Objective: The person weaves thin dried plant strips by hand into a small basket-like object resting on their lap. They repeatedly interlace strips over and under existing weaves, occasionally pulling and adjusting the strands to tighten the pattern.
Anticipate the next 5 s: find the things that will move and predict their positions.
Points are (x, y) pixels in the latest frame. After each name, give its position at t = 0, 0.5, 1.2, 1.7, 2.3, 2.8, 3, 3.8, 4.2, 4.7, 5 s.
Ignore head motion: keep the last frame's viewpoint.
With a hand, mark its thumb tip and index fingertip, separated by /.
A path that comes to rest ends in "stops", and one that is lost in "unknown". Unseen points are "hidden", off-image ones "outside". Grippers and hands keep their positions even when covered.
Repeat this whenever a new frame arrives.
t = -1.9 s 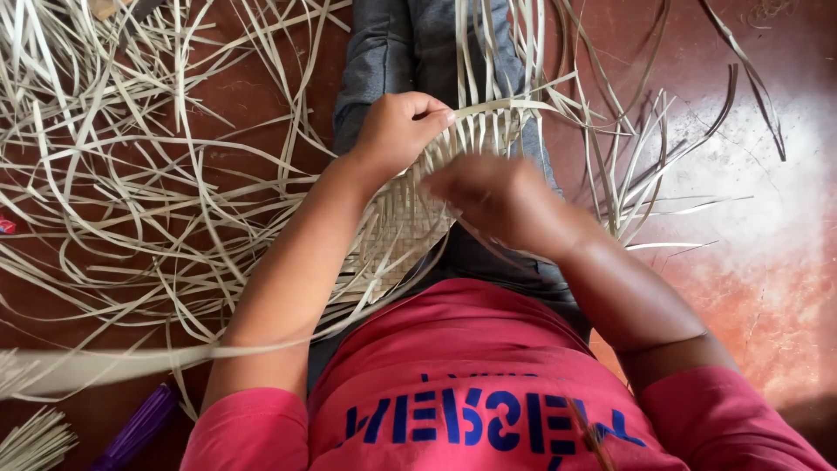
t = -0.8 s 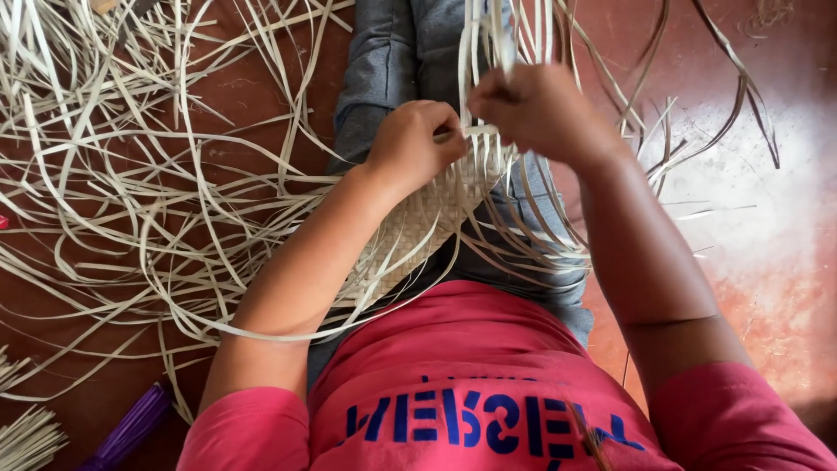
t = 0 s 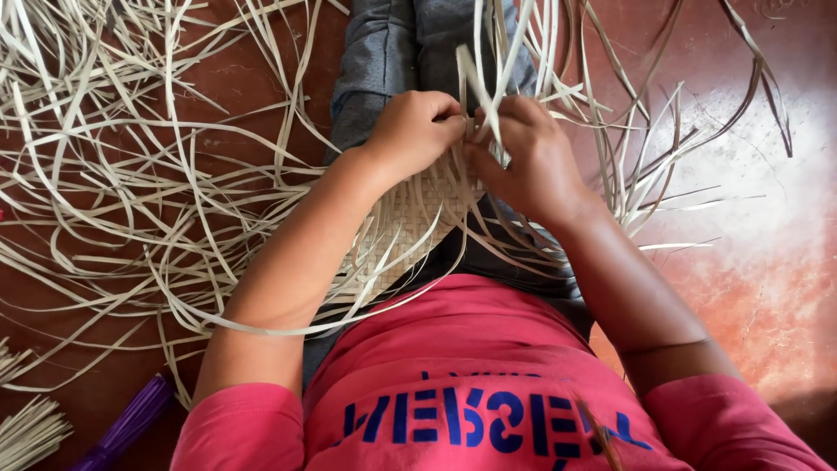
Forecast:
left hand: (461, 121)/(453, 140) (460, 126)/(456, 148) (467, 111)/(465, 128) (471, 124)/(450, 138) (480, 116)/(461, 132) (486, 115)/(486, 128) (478, 109)/(476, 122) (483, 98)/(475, 115) (479, 117)/(455, 131) (479, 104)/(469, 122) (481, 100)/(473, 118)
right hand: (472, 149)/(480, 139) (534, 125)/(542, 128) (496, 107)/(509, 100) unknown

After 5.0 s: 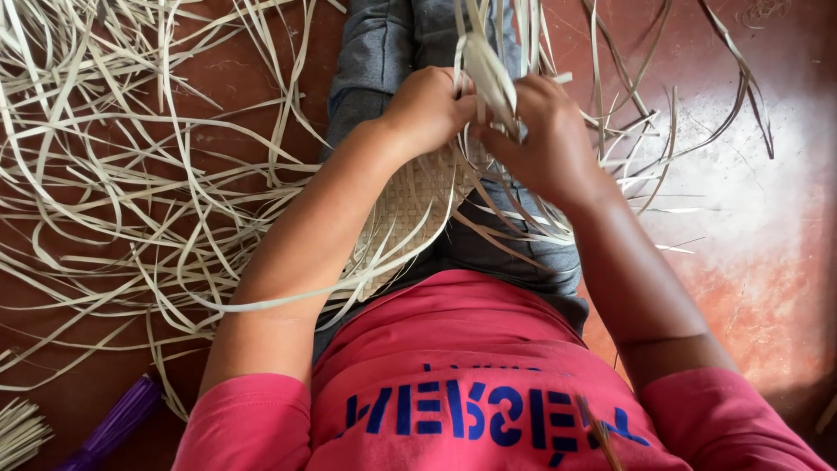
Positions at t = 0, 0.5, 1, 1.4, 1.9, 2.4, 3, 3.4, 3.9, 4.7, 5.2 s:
left hand: (482, 101)/(474, 118) (475, 110)/(467, 126) (483, 108)/(461, 121) (485, 107)/(467, 125) (491, 111)/(483, 112) (487, 125)/(485, 130) (482, 122)/(473, 129) (485, 122)/(465, 131) (498, 120)/(470, 137) (486, 122)/(478, 136) (489, 120)/(481, 135)
right hand: (481, 127)/(482, 105) (502, 152)/(507, 123) (499, 155)/(495, 160) (487, 160)/(518, 166) (508, 89)/(502, 96) (503, 110)/(504, 114) (485, 163)/(511, 157) (540, 127)/(549, 105) (505, 165)/(543, 190) (512, 89)/(506, 95) (496, 114)/(513, 121)

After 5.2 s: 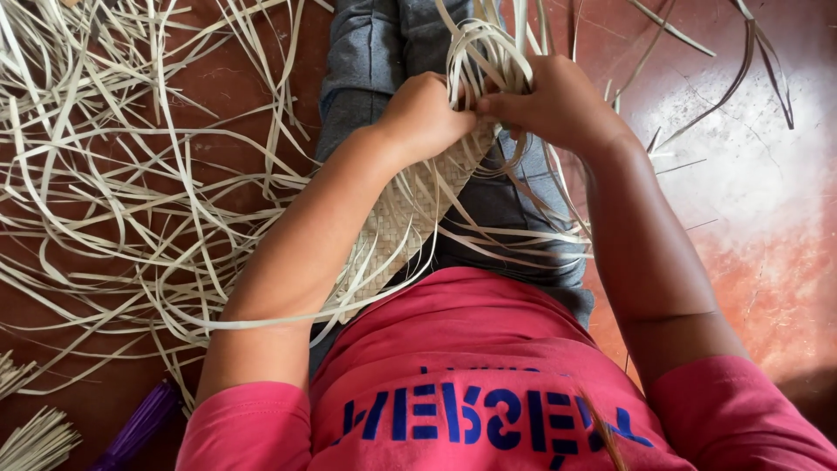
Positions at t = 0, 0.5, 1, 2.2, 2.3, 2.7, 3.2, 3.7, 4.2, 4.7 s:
right hand: (484, 108)/(502, 113) (479, 158)/(491, 159) (493, 140)/(520, 161) (503, 112)/(529, 118) (492, 105)/(526, 111) (489, 93)/(535, 74) (506, 98)/(505, 103) (484, 88)/(489, 87) (498, 135)/(495, 126) (493, 137)/(496, 128)

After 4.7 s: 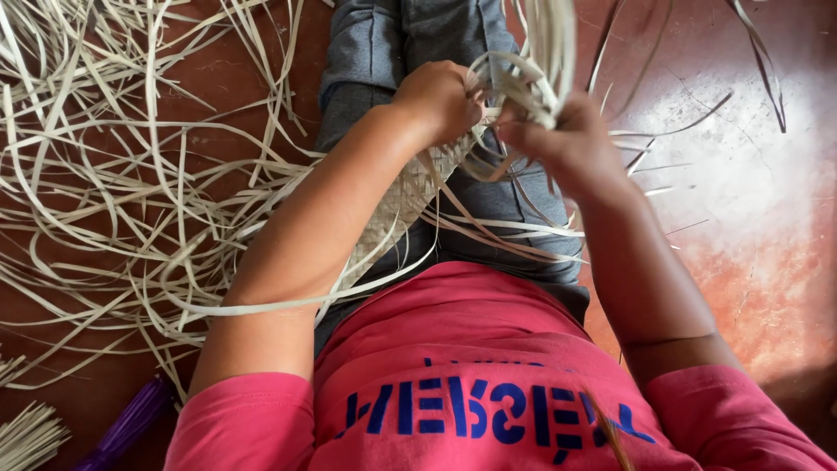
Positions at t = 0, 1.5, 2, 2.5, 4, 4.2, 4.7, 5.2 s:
partly woven straw basket with loose strip ends: (408, 194) (413, 191) (409, 184) (399, 187) (403, 190) (394, 219) (354, 178) (394, 221)
left hand: (476, 107)/(472, 119) (493, 112)/(488, 122) (491, 77)/(478, 98) (467, 66)/(466, 80) (474, 24)/outside (490, 95)/(498, 60) (462, 132)/(485, 125) (494, 86)/(494, 60)
right hand: (496, 131)/(500, 122) (493, 89)/(508, 90) (524, 68)/outside (429, 179)/(465, 67) (496, 141)/(507, 139) (522, 137)/(527, 131) (500, 83)/(499, 82) (419, 275)/(399, 235)

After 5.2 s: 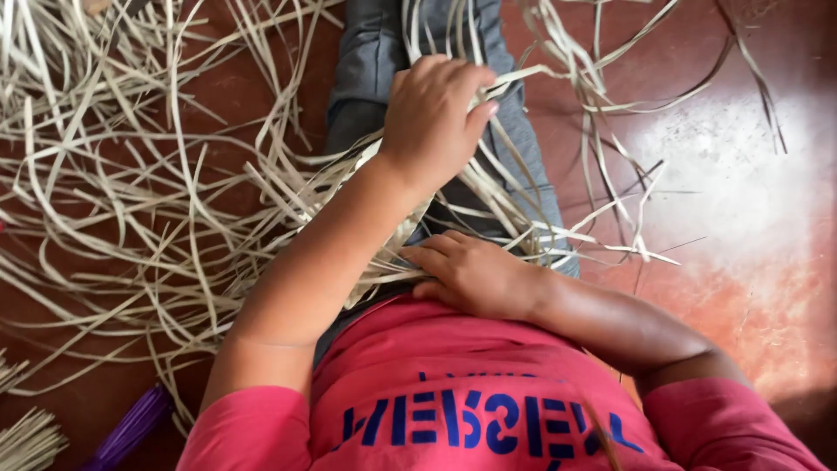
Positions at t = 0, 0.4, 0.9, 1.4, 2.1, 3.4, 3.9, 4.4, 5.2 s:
partly woven straw basket with loose strip ends: (399, 235) (409, 217) (408, 222) (394, 205) (406, 203) (408, 202) (408, 203) (411, 202) (410, 195)
left hand: (497, 109)/(498, 85) (474, 96)/(480, 61) (472, 113)/(458, 82) (490, 134)/(458, 85) (488, 91)/(484, 99) (501, 92)/(490, 113) (493, 114)/(494, 96) (471, 111)/(479, 98) (473, 108)/(475, 104)
right hand: (423, 288)/(404, 249) (500, 96)/(493, 76) (492, 113)/(499, 101) (508, 122)/(511, 113) (507, 110)/(508, 111) (506, 119)/(506, 109) (500, 105)/(493, 100) (492, 96)/(490, 92) (501, 129)/(492, 130)

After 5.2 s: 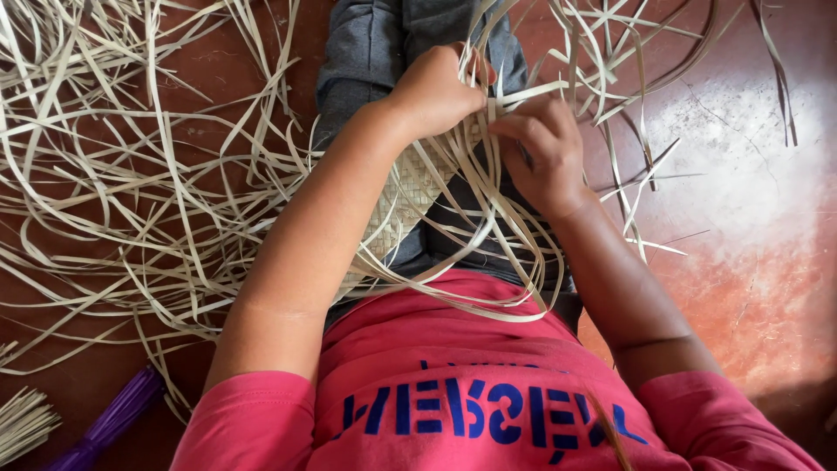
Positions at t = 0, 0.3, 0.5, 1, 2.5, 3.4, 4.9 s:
left hand: (475, 98)/(478, 94) (495, 110)/(492, 115) (503, 93)/(496, 103) (511, 91)/(505, 94) (499, 89)/(489, 91) (500, 108)/(489, 106) (501, 100)/(497, 108)
right hand: (505, 122)/(496, 122) (498, 136)/(492, 134) (523, 133)/(533, 129) (520, 109)/(520, 112) (504, 105)/(505, 108) (511, 95)/(515, 95) (503, 108)/(515, 101)

